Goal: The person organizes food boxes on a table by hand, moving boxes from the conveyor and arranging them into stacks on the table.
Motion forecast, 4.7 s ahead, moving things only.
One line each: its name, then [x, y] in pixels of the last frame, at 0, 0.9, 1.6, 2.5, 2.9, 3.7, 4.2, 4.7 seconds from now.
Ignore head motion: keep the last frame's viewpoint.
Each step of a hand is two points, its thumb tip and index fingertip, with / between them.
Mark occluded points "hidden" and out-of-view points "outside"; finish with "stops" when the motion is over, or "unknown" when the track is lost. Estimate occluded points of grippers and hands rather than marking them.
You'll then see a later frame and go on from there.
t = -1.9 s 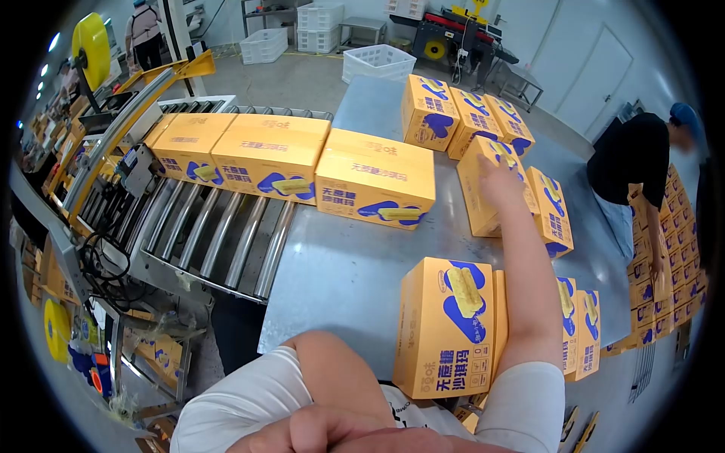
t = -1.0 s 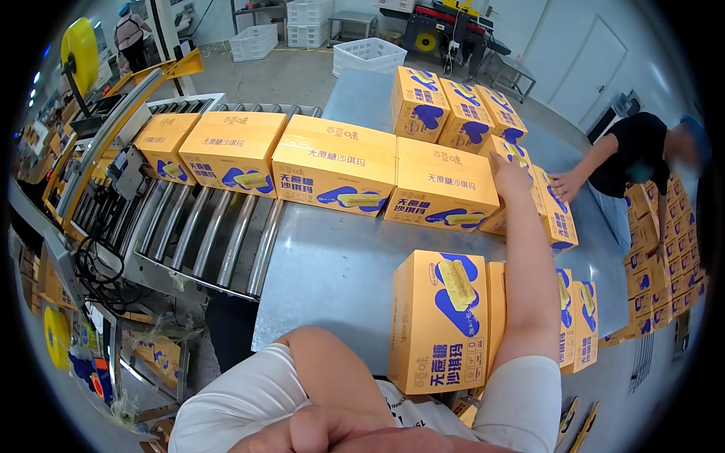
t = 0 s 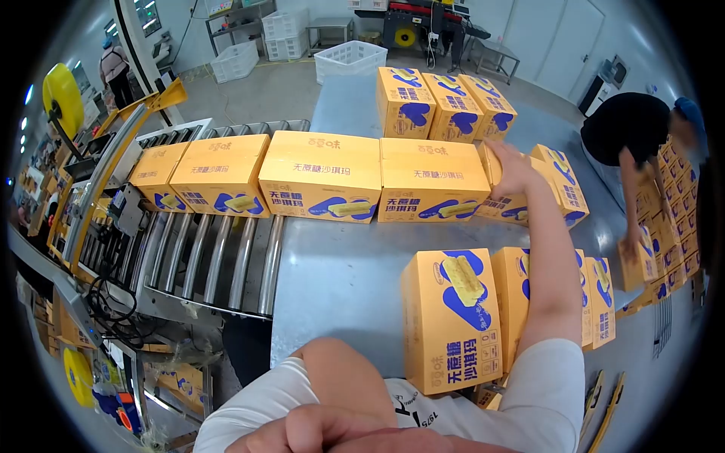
yellow snack box: [510, 187] [579, 201] stops
yellow snack box: [433, 181] [451, 184] [538, 192] [554, 193] stops
yellow snack box: [321, 176] [321, 176] [321, 176] [321, 176] [321, 176] [517, 191] [508, 184] [517, 190]
left hand: [345, 369]/[360, 400] [371, 407]/[366, 438] [354, 423]/[344, 446] [346, 408]/[339, 436] [360, 411]/[346, 439] [378, 396]/[353, 421] [364, 398]/[343, 425] [351, 403]/[332, 432]
right hand: [492, 196]/[488, 134] [441, 176]/[440, 153] [511, 165]/[514, 156] [490, 155]/[494, 151] [492, 152]/[493, 151] [480, 205]/[464, 141] [491, 196]/[481, 136] [497, 139]/[524, 108]

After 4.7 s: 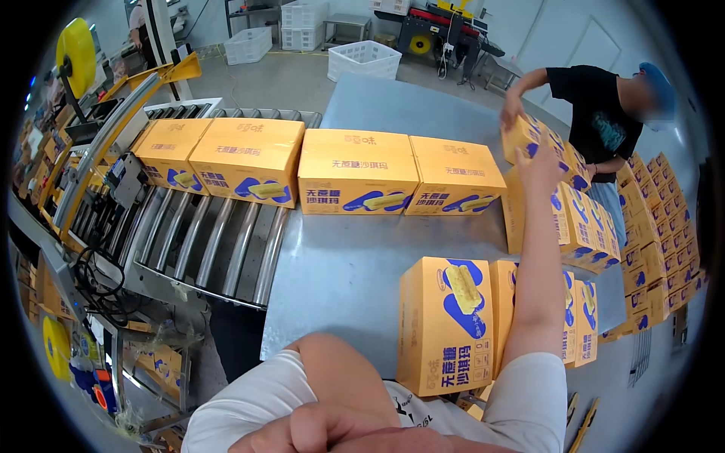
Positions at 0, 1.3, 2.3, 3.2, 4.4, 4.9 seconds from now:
yellow snack box: [530, 210] [577, 210] stops
yellow snack box: [455, 176] [462, 164] [547, 196] stops
yellow snack box: [357, 171] [357, 171] [457, 163] [505, 178] stops
yellow snack box: [247, 161] [247, 161] [247, 161] [366, 170] [442, 168] [444, 163]
yellow snack box: [172, 153] [172, 153] [172, 153] [172, 153] [172, 153] [340, 165]
left hand: [364, 400]/[344, 429] [343, 402]/[342, 436] [346, 401]/[343, 428] [369, 410]/[354, 432] [337, 405]/[349, 435] [349, 399]/[340, 429]
right hand: [507, 157]/[537, 131] [420, 160]/[451, 115] [396, 191]/[400, 175] [408, 206]/[396, 137] [407, 182]/[414, 172] [389, 193]/[391, 123]

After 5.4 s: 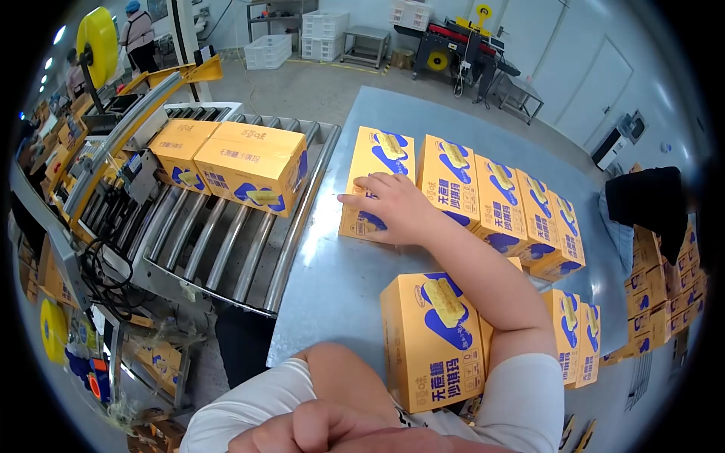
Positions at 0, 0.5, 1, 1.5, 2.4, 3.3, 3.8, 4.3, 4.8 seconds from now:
yellow snack box: [377, 183] [395, 187] [413, 190] [439, 198] [551, 224] stops
yellow snack box: [252, 166] [252, 166] [252, 166] [252, 166] [357, 183] [379, 189] [450, 211] [498, 212] [498, 212]
yellow snack box: [183, 153] [183, 153] [183, 153] [183, 153] [183, 153] [183, 153] [183, 153] [363, 184] [377, 184]
left hand: [342, 403]/[335, 431] [340, 403]/[339, 431] [281, 431]/[294, 438] outside [260, 441]/[272, 449] [268, 451]/outside outside outside unknown

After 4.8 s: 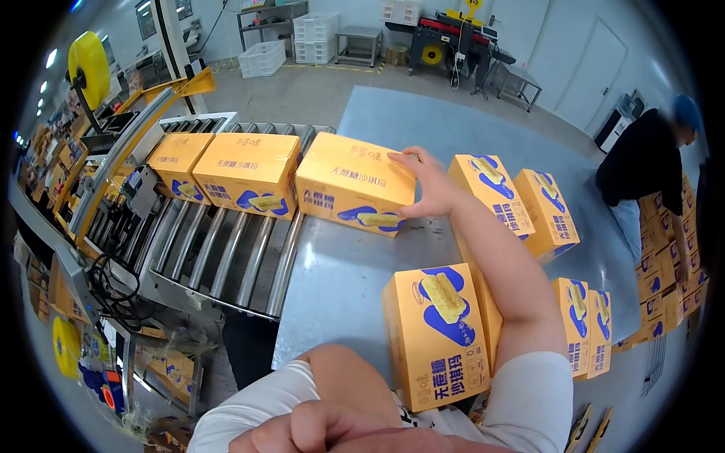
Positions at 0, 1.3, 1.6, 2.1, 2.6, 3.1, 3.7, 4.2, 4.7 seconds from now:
yellow snack box: [357, 183] [432, 181] [452, 186] [500, 181] [528, 182] [532, 184] [537, 182] [566, 190] [566, 190]
yellow snack box: [247, 173] [247, 173] [247, 173] [247, 173] [247, 173] [247, 173] [247, 173] [247, 173] [546, 217]
right hand: [403, 212]/[393, 158] [405, 182]/[406, 162] [413, 180]/[412, 156] [464, 165]/[467, 145] [500, 173]/[512, 156] [503, 175]/[515, 157] [508, 173]/[519, 158] [533, 182]/[542, 174] [512, 244]/[499, 176]

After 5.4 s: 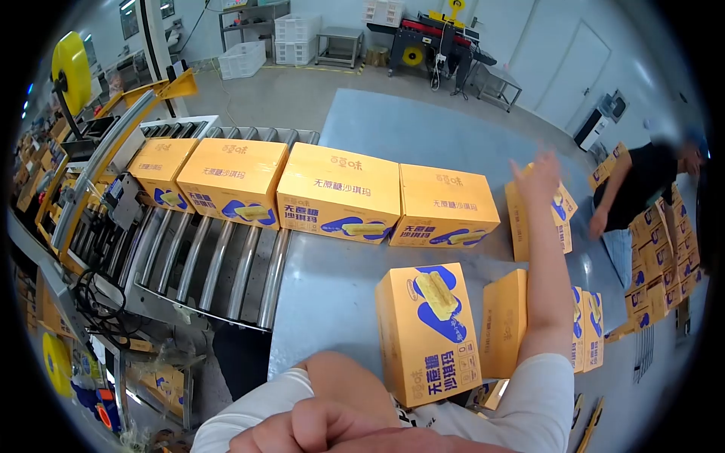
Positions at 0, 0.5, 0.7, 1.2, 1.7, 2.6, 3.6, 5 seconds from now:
yellow snack box: [536, 221] [552, 227] [552, 227] [552, 227] [552, 227] hidden hidden hidden
yellow snack box: [444, 206] [486, 213] [506, 217] [521, 212] [523, 219] [586, 228] stops
yellow snack box: [339, 193] [339, 193] [339, 193] [339, 193] [339, 193] [505, 195] [535, 208] [566, 221]
yellow snack box: [232, 181] [232, 181] [232, 181] [232, 181] [232, 181] [232, 181] [232, 181] [541, 201]
left hand: [237, 451]/outside outside [303, 410]/[316, 429] [375, 409]/[354, 450] [379, 408]/[359, 448] [376, 414]/[347, 446] [331, 433]/outside [267, 448]/outside
right hand: [504, 169]/[529, 144] [459, 228]/[450, 165] [482, 223]/[479, 166] [503, 200]/[522, 163] [511, 207]/[528, 176] [500, 174]/[502, 167] [478, 173]/[490, 171] [504, 180]/[538, 148]

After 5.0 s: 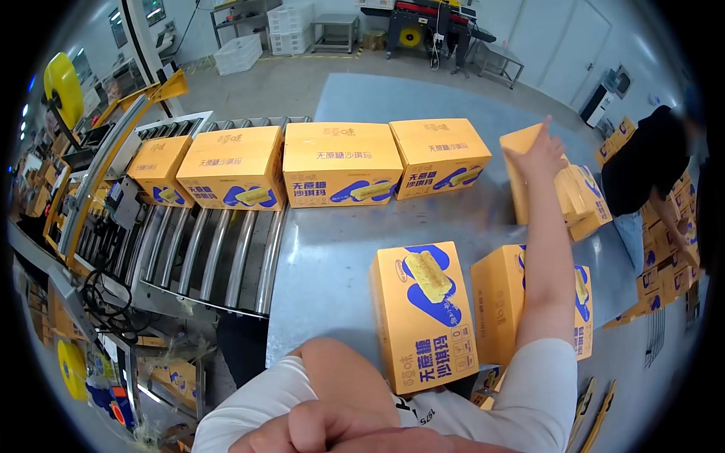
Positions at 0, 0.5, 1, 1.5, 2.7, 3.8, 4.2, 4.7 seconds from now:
yellow snack box: [532, 170] [517, 186] [517, 186] [517, 186] [517, 186] [517, 186] [517, 186] hidden
yellow snack box: [439, 156] [445, 150] [467, 161] stops
yellow snack box: [342, 164] [342, 164] [390, 177] [422, 183] stops
yellow snack box: [232, 168] [232, 168] [232, 168] [232, 168] [404, 183] [420, 182] stops
yellow snack box: [162, 170] [162, 170] [162, 170] [162, 170] [162, 170] [308, 178] [327, 178] [415, 111]
left hand: [242, 430]/[263, 445] outside [242, 422]/[266, 434] [254, 409]/[275, 426] [277, 418]/[296, 439] [318, 413]/[319, 444] [338, 399]/[334, 434] [315, 404]/[316, 439]
right hand: [501, 154]/[536, 119] [419, 168]/[411, 109] [380, 196]/[368, 134] [375, 157]/[401, 109] [354, 201]/[355, 145] [373, 205]/[364, 137] [383, 204]/[373, 137] [415, 159]/[422, 110]

